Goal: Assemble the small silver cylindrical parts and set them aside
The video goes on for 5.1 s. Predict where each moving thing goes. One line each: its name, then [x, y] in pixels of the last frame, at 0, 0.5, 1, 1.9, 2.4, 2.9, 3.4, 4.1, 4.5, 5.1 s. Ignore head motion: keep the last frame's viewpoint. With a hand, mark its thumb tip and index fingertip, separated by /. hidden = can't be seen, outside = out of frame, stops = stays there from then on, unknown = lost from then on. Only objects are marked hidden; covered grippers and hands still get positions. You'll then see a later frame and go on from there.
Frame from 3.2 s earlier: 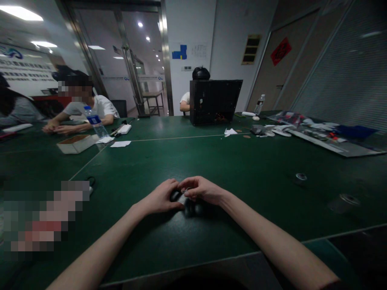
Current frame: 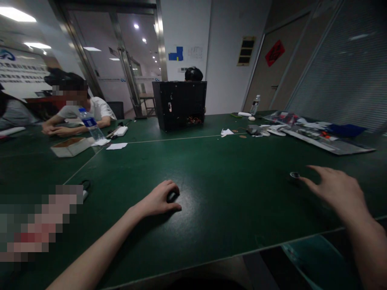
small silver metal cylinder: [293, 177] [270, 171] [186, 194] stops
right hand: [303, 177]/[310, 169] [272, 174]/[267, 168] [190, 199]/[177, 186] [187, 204]/[178, 189] [186, 204]/[178, 192] [186, 204]/[177, 192] [186, 205]/[178, 190] [186, 202]/[180, 192] [186, 202]/[181, 193] [186, 202]/[183, 194]

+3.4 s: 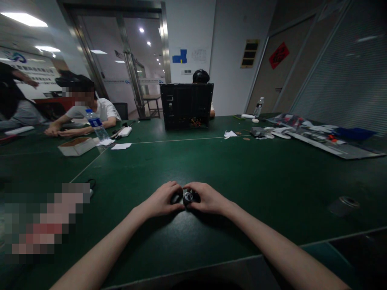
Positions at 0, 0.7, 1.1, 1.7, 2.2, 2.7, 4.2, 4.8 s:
right hand: [190, 206]/[182, 191] [190, 203]/[184, 193] [190, 203]/[185, 193] [189, 203]/[187, 195] [189, 203]/[186, 194] [189, 203]/[185, 193] [189, 203]/[189, 199] [189, 203]/[187, 196]

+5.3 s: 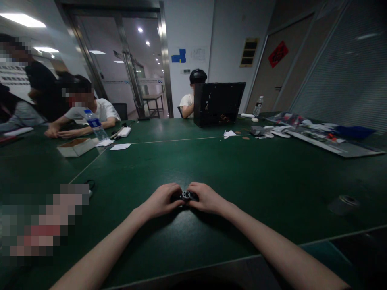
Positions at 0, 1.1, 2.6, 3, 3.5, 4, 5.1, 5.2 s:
left hand: [184, 202]/[181, 199] [183, 202]/[181, 199] [184, 197]/[184, 193] stops
right hand: [188, 203]/[188, 198] [187, 204]/[189, 198] [188, 206]/[187, 189] [188, 205]/[181, 185] [186, 206]/[182, 186] stops

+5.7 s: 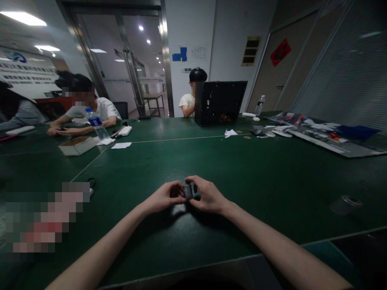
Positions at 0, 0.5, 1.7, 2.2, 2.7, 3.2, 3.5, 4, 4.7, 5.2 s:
left hand: [187, 202]/[186, 193] [186, 202]/[187, 194] [188, 193]/[184, 191] [187, 194]/[188, 187] [185, 195]/[189, 186] [187, 193]/[188, 189] [185, 194]/[189, 188] [187, 195]/[187, 188] [188, 198]/[187, 192] [189, 199]/[188, 191]
right hand: [191, 200]/[186, 183] [190, 201]/[185, 183] [190, 200]/[183, 183] [189, 200]/[183, 184] [188, 202]/[183, 184] [188, 202]/[183, 184] [188, 202]/[183, 184] [189, 202]/[182, 183] [188, 195]/[185, 190] [190, 190]/[188, 189]

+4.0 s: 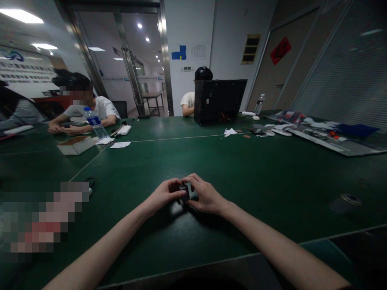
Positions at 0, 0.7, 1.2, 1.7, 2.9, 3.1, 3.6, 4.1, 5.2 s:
small silver metal cylinder: [187, 192] [183, 193] [185, 192] [185, 192] [184, 192] [184, 192] [184, 193] [184, 193] [305, 178]
left hand: [186, 194]/[186, 187] [187, 198]/[186, 191] [188, 198]/[187, 190] [188, 198]/[188, 190] [186, 196]/[189, 190] [185, 197]/[188, 190] [183, 197]/[186, 188] [174, 184]/[179, 182] [178, 180]/[181, 184]
right hand: [188, 202]/[182, 183] [187, 194]/[184, 189] [189, 189]/[187, 188] [189, 189]/[187, 189] [191, 187]/[190, 186] [195, 194]/[192, 193] [195, 196]/[192, 190] [184, 199]/[180, 190] [305, 179]/[305, 177]

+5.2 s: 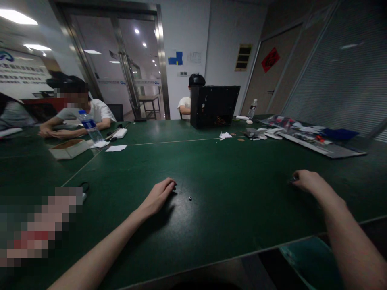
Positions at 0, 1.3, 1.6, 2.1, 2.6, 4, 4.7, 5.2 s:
tiny silver metal insert: [190, 198] hidden [183, 196] [185, 191] [185, 192] [305, 173] [300, 176] hidden
right hand: [295, 180]/[295, 179] [190, 198]/[188, 198] [185, 198]/[183, 198] [186, 191]/[186, 192] [186, 194]/[185, 192] [309, 176]/[307, 173] [304, 178]/[301, 177] unknown

